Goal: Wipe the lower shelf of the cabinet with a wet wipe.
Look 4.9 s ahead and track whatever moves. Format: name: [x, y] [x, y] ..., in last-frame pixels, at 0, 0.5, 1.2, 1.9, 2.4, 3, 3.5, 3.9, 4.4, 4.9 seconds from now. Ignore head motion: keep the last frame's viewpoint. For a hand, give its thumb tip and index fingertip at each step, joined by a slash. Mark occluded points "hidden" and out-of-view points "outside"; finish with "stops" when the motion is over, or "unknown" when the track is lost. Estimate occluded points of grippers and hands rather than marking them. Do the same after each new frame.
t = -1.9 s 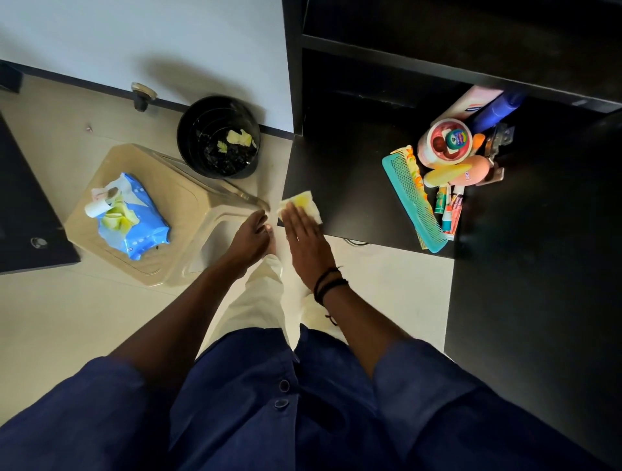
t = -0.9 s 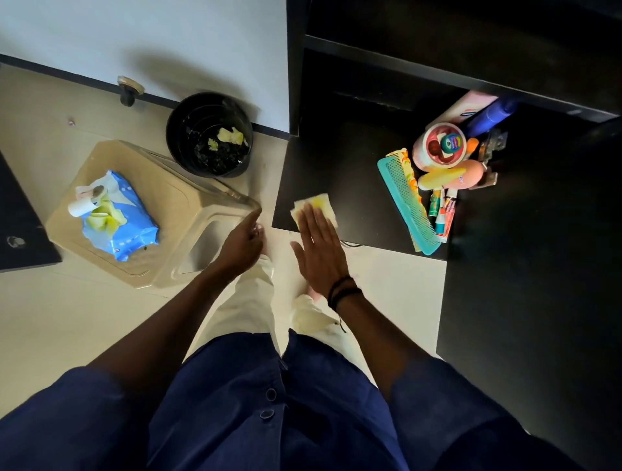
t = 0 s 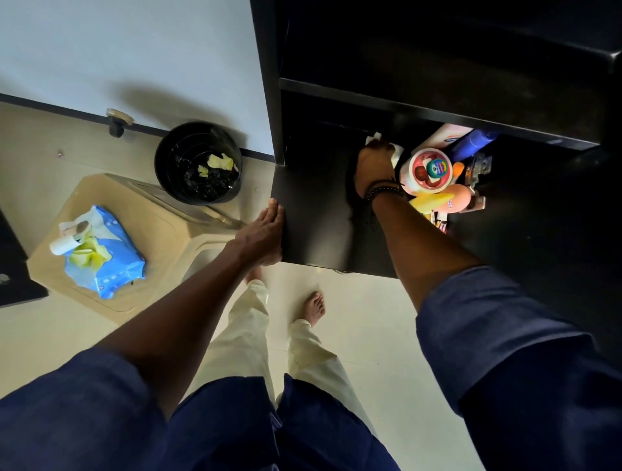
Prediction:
yellow-white wet wipe: [385, 149] [347, 136] [372, 155] [307, 162] [364, 232] [290, 230] [323, 173] [309, 237] [315, 205] [261, 210]
left hand: [280, 242]/[278, 197] [273, 245]/[278, 198] [271, 245]/[278, 200] [249, 238]/[249, 211] [260, 247]/[268, 225] [249, 249]/[251, 231] [248, 254]/[251, 234] [251, 252]/[252, 234] [256, 254]/[267, 237] [212, 244]/[224, 235]
right hand: [364, 166]/[376, 152] [338, 156]/[338, 133] [342, 173]/[355, 150] [288, 187]/[286, 167] [340, 252]/[345, 232] [286, 268]/[282, 249] [296, 202]/[305, 176] [306, 268]/[292, 246] [314, 243]/[303, 224] [229, 219]/[230, 213]

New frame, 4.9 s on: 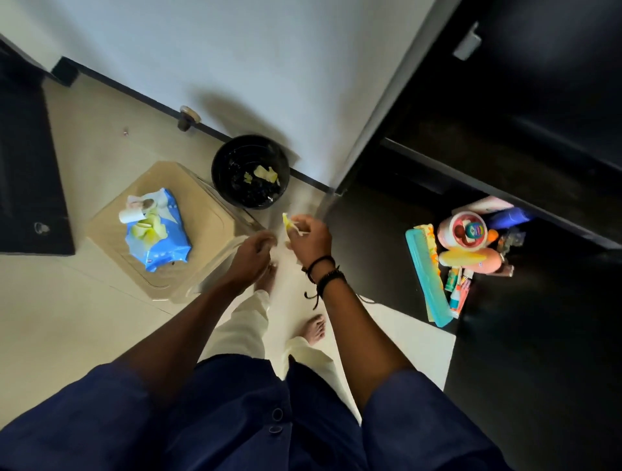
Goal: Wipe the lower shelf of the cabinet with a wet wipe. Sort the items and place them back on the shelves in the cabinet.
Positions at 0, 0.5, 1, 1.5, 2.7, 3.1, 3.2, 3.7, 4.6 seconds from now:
yellow-white wet wipe: [290, 224] [267, 168] [261, 173] stops
pale pink bottle: [486, 206] [486, 206] [486, 206] [486, 206] [486, 206] hidden hidden hidden [463, 175]
left hand: [266, 245]/[276, 240] [220, 191]/[224, 180] [237, 214]/[243, 200] [332, 248]/[342, 229] [487, 209]/[476, 202] unknown
right hand: [286, 228]/[287, 222] [253, 152]/[255, 150] [275, 205]/[288, 197] [392, 245]/[409, 237] [497, 229]/[523, 216] unknown

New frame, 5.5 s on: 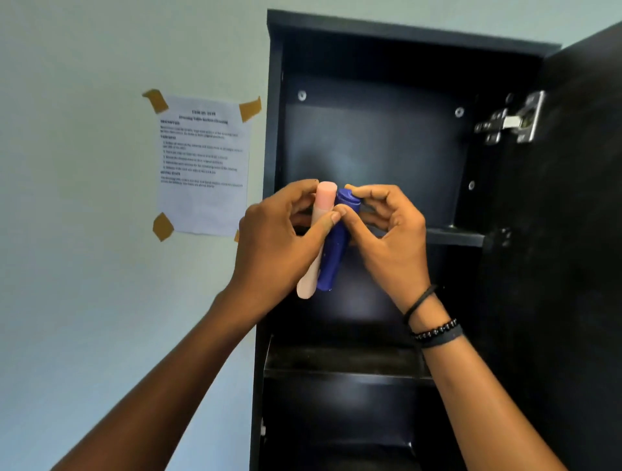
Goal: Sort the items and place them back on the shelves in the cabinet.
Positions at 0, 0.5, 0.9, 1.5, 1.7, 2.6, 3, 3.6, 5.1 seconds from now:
pale pink bottle: [317, 238] [318, 143] [307, 145] [294, 147] [294, 151] [287, 160] [284, 160] [277, 155] hidden
dark blue bottle: [336, 240] [329, 169] [320, 161] [308, 156] [310, 158] [302, 163] [298, 164] [291, 157] hidden
left hand: [345, 207]/[327, 173] [321, 138]/[314, 128] [316, 179]/[304, 143] [304, 192]/[290, 146] [303, 196]/[302, 157] [291, 181]/[263, 144] [290, 181]/[264, 148] [290, 230]/[264, 187] outside
right hand: [342, 207]/[354, 191] [337, 131]/[356, 119] [318, 173]/[333, 153] [307, 197]/[315, 172] [310, 195]/[317, 175] [303, 196]/[311, 184] [302, 192]/[314, 183] [323, 227]/[334, 200] outside

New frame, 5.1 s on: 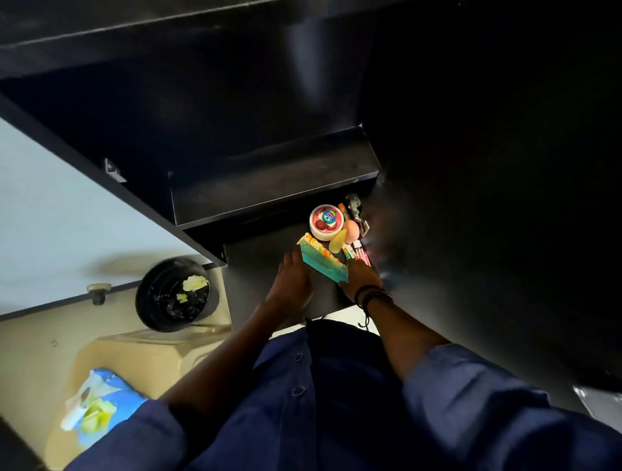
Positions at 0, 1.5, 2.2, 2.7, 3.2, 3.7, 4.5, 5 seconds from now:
teal comb: [324, 262] [283, 265] [279, 274] [288, 266] [299, 254] [279, 226] [231, 95] outside
cream and orange patterned comb: [323, 251] [293, 261] [304, 260] [297, 251] [295, 241] [263, 211] [233, 123] outside
left hand: [308, 275]/[305, 248] [279, 276]/[282, 277] [260, 270]/[263, 269] [279, 277]/[270, 245] [283, 265]/[272, 235] [209, 230]/[198, 207] [53, 84]/outside outside
right hand: [338, 282]/[345, 260] [285, 281]/[292, 272] [323, 273]/[320, 254] [334, 246]/[321, 249] [320, 244]/[316, 237] [329, 210]/[330, 207] [359, 50]/[382, 42] outside

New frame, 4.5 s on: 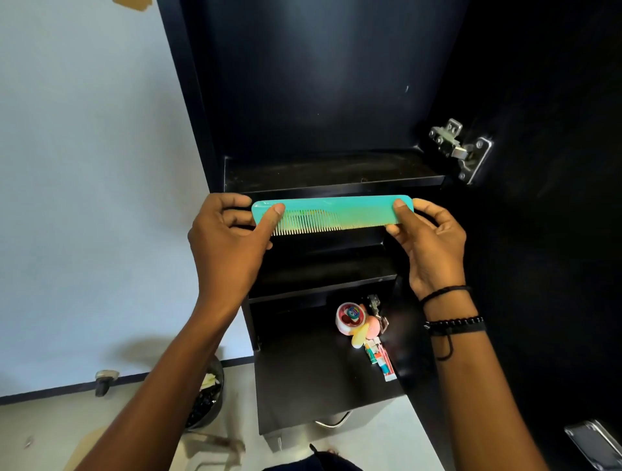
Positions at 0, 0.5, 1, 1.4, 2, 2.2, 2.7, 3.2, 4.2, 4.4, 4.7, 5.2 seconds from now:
teal comb: [332, 213] [342, 151] stops
cream and orange patterned comb: [332, 225] [343, 160] stops
yellow tube with white cap: [361, 335] [361, 335] [361, 335] [361, 335] [361, 335] [361, 335] [363, 328] [353, 329] [334, 334] [327, 325] [311, 305] [280, 246]
peach tube: [372, 327] [372, 327] [372, 327] [372, 327] [372, 327] [372, 327] [372, 327] [372, 325] [371, 322] [361, 317] [341, 298] [320, 235]
left hand: [281, 203]/[250, 196] [312, 154]/[276, 131] [312, 154]/[286, 144] [315, 151]/[289, 130] [346, 247]/[341, 226] [348, 295]/[344, 273] [346, 348]/[336, 322] [344, 340]/[337, 317] [336, 336]/[330, 329] [332, 330]/[325, 320] [316, 309]/[306, 295] [287, 249]/[273, 232]
right hand: [398, 200]/[407, 197] [402, 152]/[410, 148] [394, 145]/[404, 139] [390, 148]/[402, 143] [370, 243]/[374, 228] [364, 291]/[369, 273] [363, 334]/[365, 320] [351, 331]/[354, 322] [373, 317]/[372, 310] [363, 316]/[363, 305] [346, 298]/[347, 280] [325, 230]/[332, 207]

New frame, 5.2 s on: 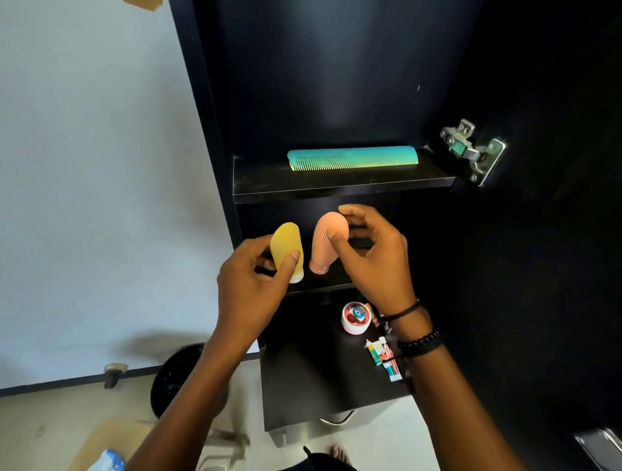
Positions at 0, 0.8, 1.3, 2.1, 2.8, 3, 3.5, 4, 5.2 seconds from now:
yellow tube with white cap: [288, 252] [309, 239] [317, 240] stops
round cream jar with red label: [356, 317] [356, 317] [356, 317] [356, 317] [353, 313] [350, 312] [329, 308] [299, 280] [271, 257]
left hand: [295, 255]/[280, 237] [314, 239]/[305, 239] [323, 242]/[311, 230] [329, 302]/[325, 285] [313, 315]/[319, 285] [312, 317]/[318, 283] [291, 323]/[295, 289] [270, 317]/[274, 293] [285, 307]/[286, 277]
right hand: [333, 235]/[340, 212] [328, 225]/[330, 218] [331, 233]/[333, 229] [358, 309]/[362, 305] [351, 324]/[358, 303] [338, 329]/[358, 303] [316, 327]/[336, 294] [283, 300]/[306, 261] [309, 289]/[304, 270]

